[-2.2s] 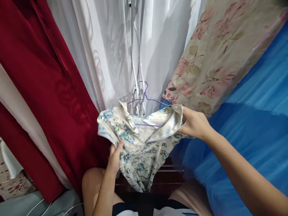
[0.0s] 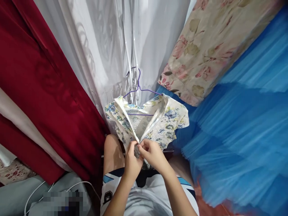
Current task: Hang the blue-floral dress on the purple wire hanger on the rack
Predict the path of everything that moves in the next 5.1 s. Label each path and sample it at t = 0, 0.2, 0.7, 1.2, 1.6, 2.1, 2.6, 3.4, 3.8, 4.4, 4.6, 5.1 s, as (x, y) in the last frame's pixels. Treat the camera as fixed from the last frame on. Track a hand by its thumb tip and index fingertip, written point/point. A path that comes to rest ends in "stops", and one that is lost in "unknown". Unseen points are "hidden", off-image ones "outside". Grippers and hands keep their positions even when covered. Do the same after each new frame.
blue-floral dress: (146, 127) (147, 126) (142, 123) (140, 130) (145, 129) (144, 125) (148, 129) (152, 156) (149, 143) (138, 135) (136, 131) (129, 134)
left hand: (140, 148)/(139, 145) (141, 143)/(142, 145) (142, 145)/(144, 141) (139, 105)/(143, 99) (141, 96)/(141, 98) (107, 106)/(107, 108) (116, 136)/(118, 134) (150, 135)/(152, 135) (132, 140)/(127, 146) (107, 126)/(106, 129) (101, 114)/(102, 117) (101, 111)/(103, 108)
right hand: (139, 147)/(141, 152) (143, 139)/(145, 145) (147, 95)/(146, 101) (145, 101)/(147, 107) (145, 104)/(147, 109) (138, 121)/(141, 125) (146, 124)/(148, 128) (151, 135)/(154, 139) (165, 114)/(163, 116) (150, 110)/(152, 113) (150, 110)/(153, 113) (147, 111)/(149, 114)

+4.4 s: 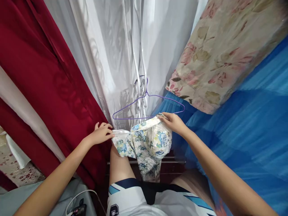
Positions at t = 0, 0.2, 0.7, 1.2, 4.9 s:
blue-floral dress: (146, 145) (144, 140) (138, 143) (139, 140) (135, 144)
purple wire hanger: (148, 104) (148, 104) (148, 104) (148, 104) (140, 103)
left hand: (115, 134)/(113, 137) (109, 122)/(110, 124) (110, 119)/(111, 115) (108, 119)/(106, 105) (127, 158)/(132, 151)
right hand: (159, 118)/(161, 121) (159, 119)/(162, 121) (156, 120)/(158, 122) (156, 121)/(158, 123) (150, 151)/(148, 150)

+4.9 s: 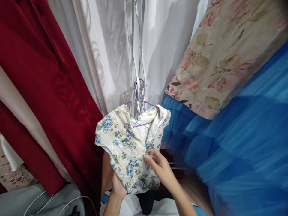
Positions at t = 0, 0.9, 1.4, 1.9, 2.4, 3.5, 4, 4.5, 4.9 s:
blue-floral dress: (133, 149) (137, 141) (138, 140) (144, 144) (136, 133) (170, 186) (186, 148) (164, 144) (148, 148)
left hand: (124, 164)/(130, 155) (137, 161)/(132, 153) (145, 168)/(148, 169) (136, 130)/(138, 121) (94, 111)/(96, 114) (163, 161)/(166, 162) (178, 178)/(170, 152) (138, 150)/(137, 158) (120, 150)/(116, 156)
right hand: (148, 156)/(147, 155) (141, 156)/(146, 163) (140, 114)/(141, 121) (146, 123)/(147, 131) (136, 138)/(140, 144) (170, 173)/(165, 168) (190, 134)/(194, 134) (170, 106)/(172, 108) (155, 114)/(156, 116)

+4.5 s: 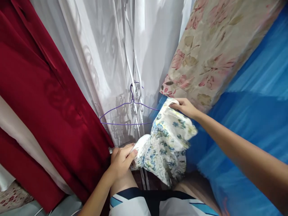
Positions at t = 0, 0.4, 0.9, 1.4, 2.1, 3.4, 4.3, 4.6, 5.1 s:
blue-floral dress: (163, 144) (148, 149) (139, 140) (142, 145) (154, 139) (142, 143) (143, 145) (141, 145) (151, 137)
purple wire hanger: (133, 111) (133, 111) (133, 111) (133, 108) (133, 100) (146, 99) (143, 107) (147, 106) (147, 106)
left hand: (138, 152)/(138, 161) (120, 154)/(117, 161) (101, 116)/(104, 115) (110, 115)/(110, 115) (118, 111)/(117, 114) unknown
right hand: (166, 106)/(168, 107) (152, 114)/(153, 117) (154, 114)/(151, 114) unknown

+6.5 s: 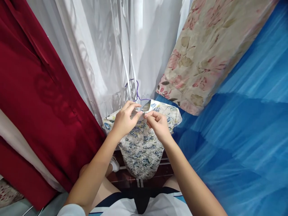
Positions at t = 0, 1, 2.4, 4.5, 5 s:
blue-floral dress: (143, 141) (148, 142) (148, 158) (148, 142) (142, 140)
left hand: (141, 112)/(142, 110) (120, 140)/(121, 142) (117, 151)/(114, 152) (110, 115)/(111, 117) (105, 116)/(107, 113)
right hand: (145, 114)/(146, 119) (155, 135)/(159, 142) (167, 146)/(162, 143) unknown

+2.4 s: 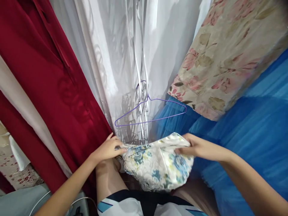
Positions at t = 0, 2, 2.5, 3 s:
blue-floral dress: (158, 162) (158, 146) (151, 143) (157, 145)
left hand: (126, 151)/(123, 152) (120, 115)/(121, 118) (116, 116)/(118, 113) (131, 114)/(136, 111)

